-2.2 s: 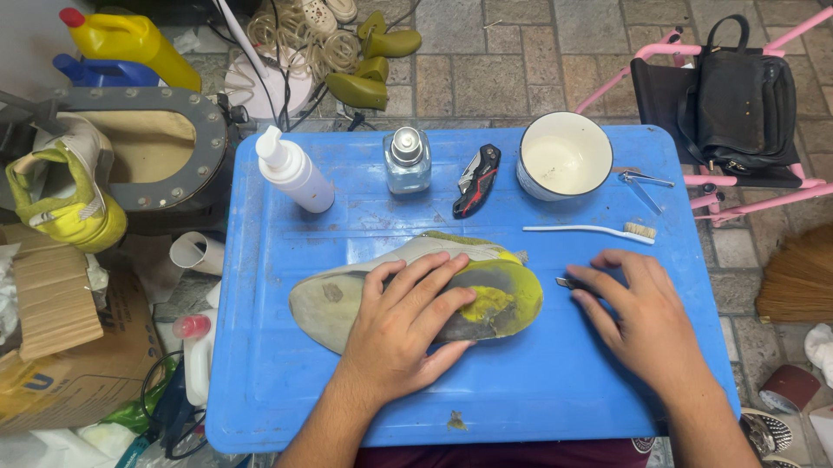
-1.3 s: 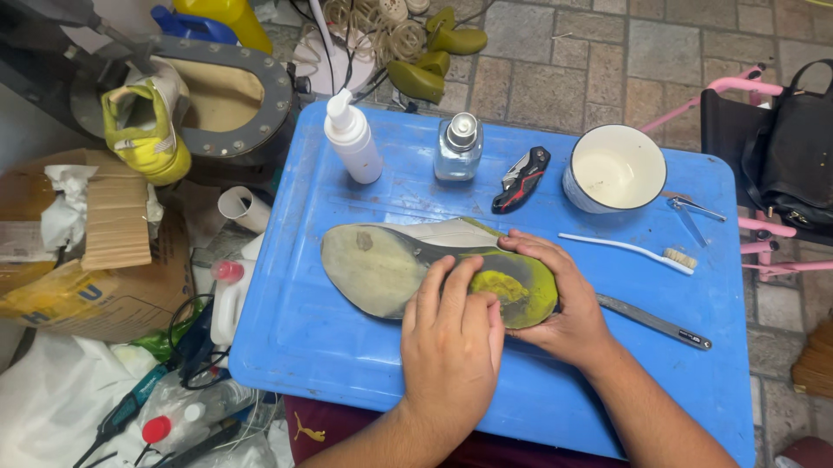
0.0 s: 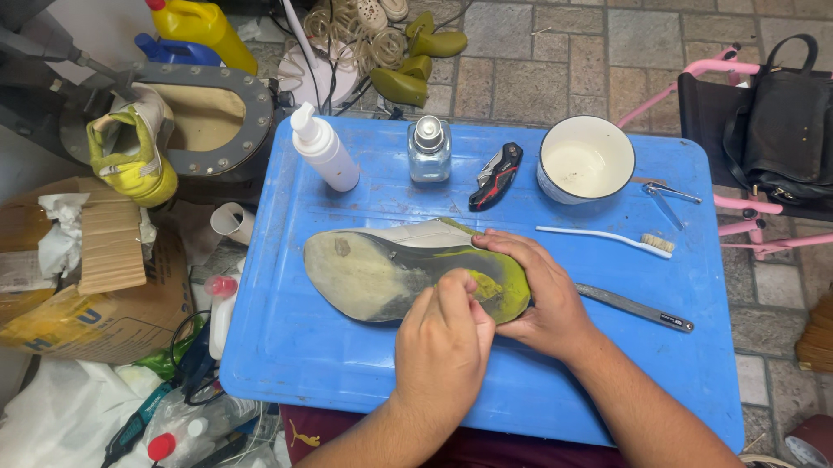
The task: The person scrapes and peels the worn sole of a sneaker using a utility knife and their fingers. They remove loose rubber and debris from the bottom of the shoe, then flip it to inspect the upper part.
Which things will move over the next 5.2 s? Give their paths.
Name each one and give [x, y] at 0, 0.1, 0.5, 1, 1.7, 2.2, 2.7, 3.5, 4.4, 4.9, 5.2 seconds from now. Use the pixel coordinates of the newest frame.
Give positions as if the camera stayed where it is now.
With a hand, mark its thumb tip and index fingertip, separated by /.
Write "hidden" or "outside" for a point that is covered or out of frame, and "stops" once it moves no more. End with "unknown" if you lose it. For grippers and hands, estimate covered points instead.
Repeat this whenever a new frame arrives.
grey and yellow sneaker with worn sole: [416, 270] [417, 270] [417, 273] [434, 270] [436, 266] [434, 264] [428, 272] [425, 265] stops
left hand: [475, 308]/[466, 280] [485, 307]/[475, 294] [457, 307]/[463, 287] [498, 317]/[500, 316] [504, 312]/[508, 299] [503, 305]/[503, 297] [507, 312]/[508, 293] [491, 317]/[485, 305] [496, 311]/[493, 299] [493, 308]/[493, 292] [491, 313]/[489, 291]
right hand: [469, 321]/[486, 243] [470, 321]/[488, 242] [474, 324]/[486, 239] [504, 320]/[509, 233] [507, 311]/[520, 246] [507, 303]/[519, 243] [501, 305]/[513, 242] [498, 306]/[508, 251] [506, 304]/[518, 250] stops

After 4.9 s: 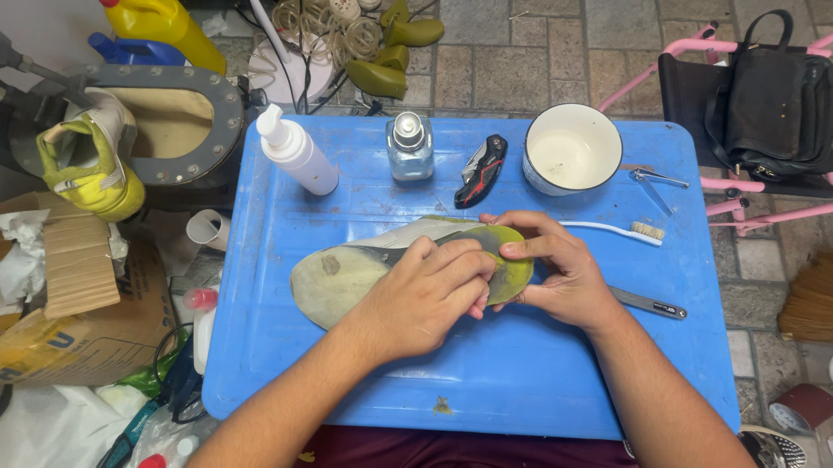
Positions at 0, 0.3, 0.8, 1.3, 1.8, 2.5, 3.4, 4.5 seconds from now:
grey and yellow sneaker with worn sole: [411, 269] [411, 266] [408, 266] [434, 266] [460, 296] [457, 288] [452, 268] [459, 286]
left hand: [479, 309]/[479, 293] [478, 316]/[474, 293] [477, 313]/[478, 296] [394, 279]/[386, 276] [408, 302]/[415, 278] [457, 314]/[464, 290] [451, 332]/[444, 318] [451, 301]/[456, 295]
right hand: [493, 308]/[502, 252] [493, 306]/[503, 248] [492, 296]/[500, 249] [519, 288]/[516, 242] [519, 339]/[519, 291] [527, 301]/[505, 276] [470, 315]/[472, 296] [457, 321]/[465, 310]

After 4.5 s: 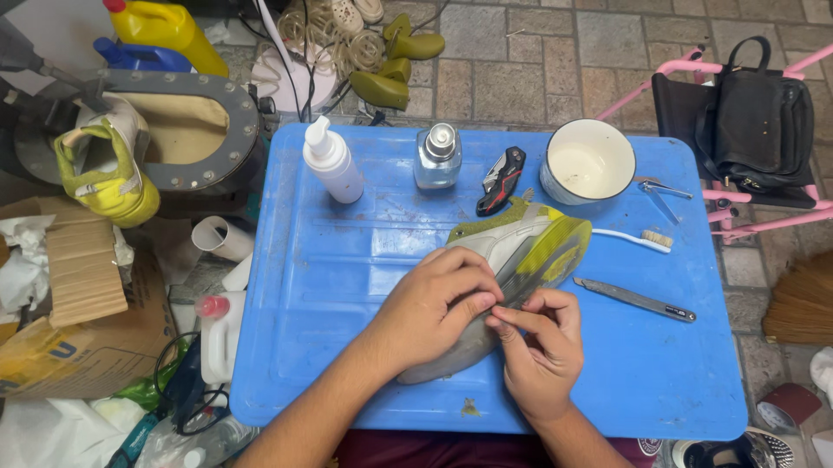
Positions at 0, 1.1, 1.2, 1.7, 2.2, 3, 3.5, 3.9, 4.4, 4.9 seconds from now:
grey and yellow sneaker with worn sole: [495, 286] [494, 287] [496, 287] [497, 276] [498, 275] [485, 272] [473, 269] [468, 269] [463, 263] [473, 255]
left hand: [493, 301]/[495, 295] [474, 340]/[496, 302] [474, 339]/[498, 305] [487, 332]/[487, 318] [487, 339]/[493, 319] [463, 323]/[479, 279] [451, 303]/[445, 286] [446, 296]/[445, 283] [468, 361]/[463, 349] [448, 313]/[443, 290]
right hand: [489, 321]/[498, 310] [497, 329]/[500, 324] [499, 331]/[501, 326] [496, 330]/[498, 321] [500, 334]/[504, 327] [507, 347]/[515, 279] [492, 310]/[492, 278] [464, 305]/[464, 278] [467, 289]/[469, 268] [479, 280]/[485, 263]

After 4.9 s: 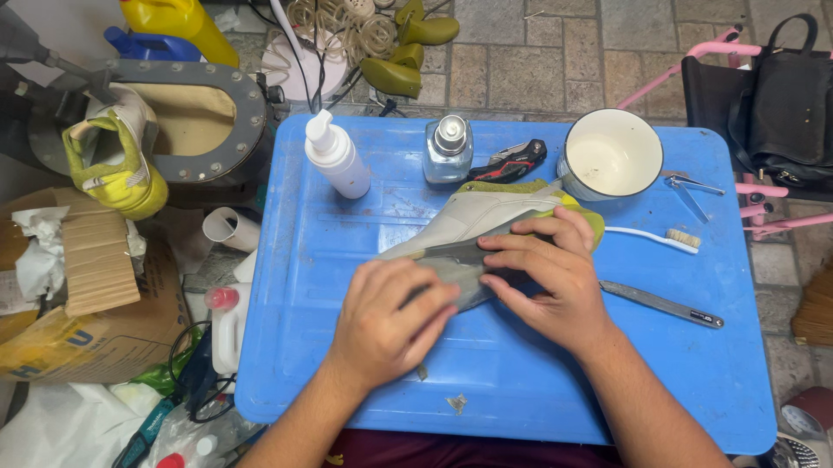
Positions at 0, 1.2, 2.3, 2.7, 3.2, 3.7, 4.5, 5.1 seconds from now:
grey and yellow sneaker with worn sole: [479, 255] [495, 356] [467, 361] [454, 361] [439, 353] [431, 335] [432, 332] [444, 331]
left hand: [452, 314]/[447, 291] [496, 335]/[500, 317] [489, 320]/[480, 306] [487, 336]/[490, 307] [483, 318]/[477, 299] [485, 294]/[477, 287] [482, 314]/[487, 300] [489, 283]/[480, 283]
right hand: [485, 280]/[491, 263] [507, 350]/[531, 267] [486, 361]/[500, 283] [484, 367]/[483, 273] [466, 348]/[494, 267] [467, 332]/[515, 290] [471, 333]/[510, 280] [476, 329]/[510, 275]

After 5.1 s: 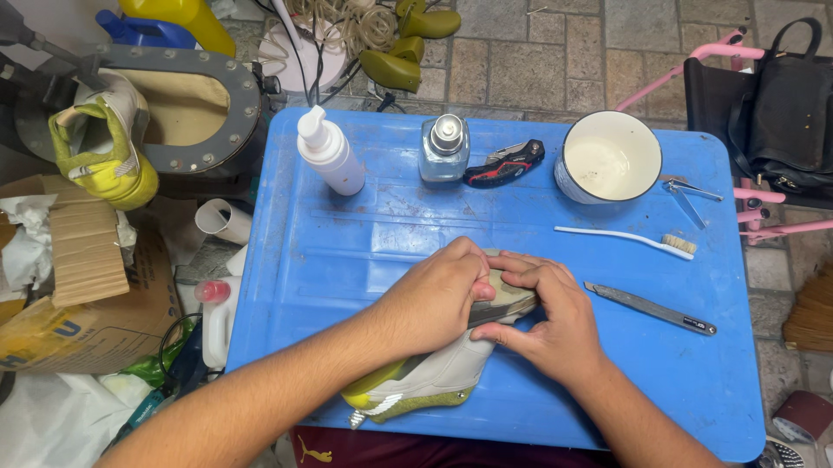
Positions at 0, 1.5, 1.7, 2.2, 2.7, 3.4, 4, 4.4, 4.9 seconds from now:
grey and yellow sneaker with worn sole: [440, 338] [451, 352] [456, 345] [501, 353] [534, 356] [531, 294] [529, 293] [546, 289] [539, 291]
left hand: [488, 289]/[479, 288] [502, 305]/[493, 300] [496, 314]/[486, 296] [490, 292]/[486, 283] [481, 331]/[495, 308] [489, 309]/[486, 300] [497, 317]/[492, 309] [497, 315]/[488, 305] [494, 320]/[482, 305]
right hand: [473, 336]/[509, 282] [497, 342]/[515, 287] [501, 324]/[526, 255] [505, 337]/[536, 274] [535, 373]/[477, 287] [540, 284]/[534, 274] [543, 286]/[537, 276] [517, 311]/[513, 296] [496, 317]/[495, 303]

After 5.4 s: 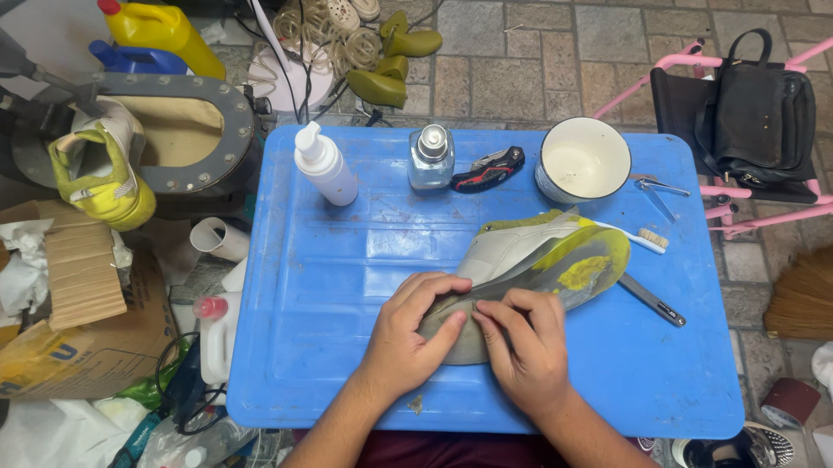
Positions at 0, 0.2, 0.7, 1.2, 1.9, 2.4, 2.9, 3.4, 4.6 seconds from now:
grey and yellow sneaker with worn sole: [518, 282] [516, 283] [512, 283] [509, 279] [507, 277] [505, 276] [528, 321] [522, 310] [508, 304]
left hand: [464, 318]/[465, 286] [465, 316]/[472, 295] [470, 326]/[474, 303] [470, 323]/[470, 313] [465, 325]/[473, 307] [469, 330]/[476, 318] [464, 336]/[471, 320] [468, 328]/[469, 307] [458, 339]/[466, 321]
right hand: [476, 315]/[483, 303] [484, 317]/[486, 309] [485, 320]/[487, 314] [488, 330]/[488, 324] [490, 322]/[490, 314] [495, 323]/[494, 317] [481, 353]/[488, 330] [482, 335]/[477, 322] [478, 344]/[479, 324]

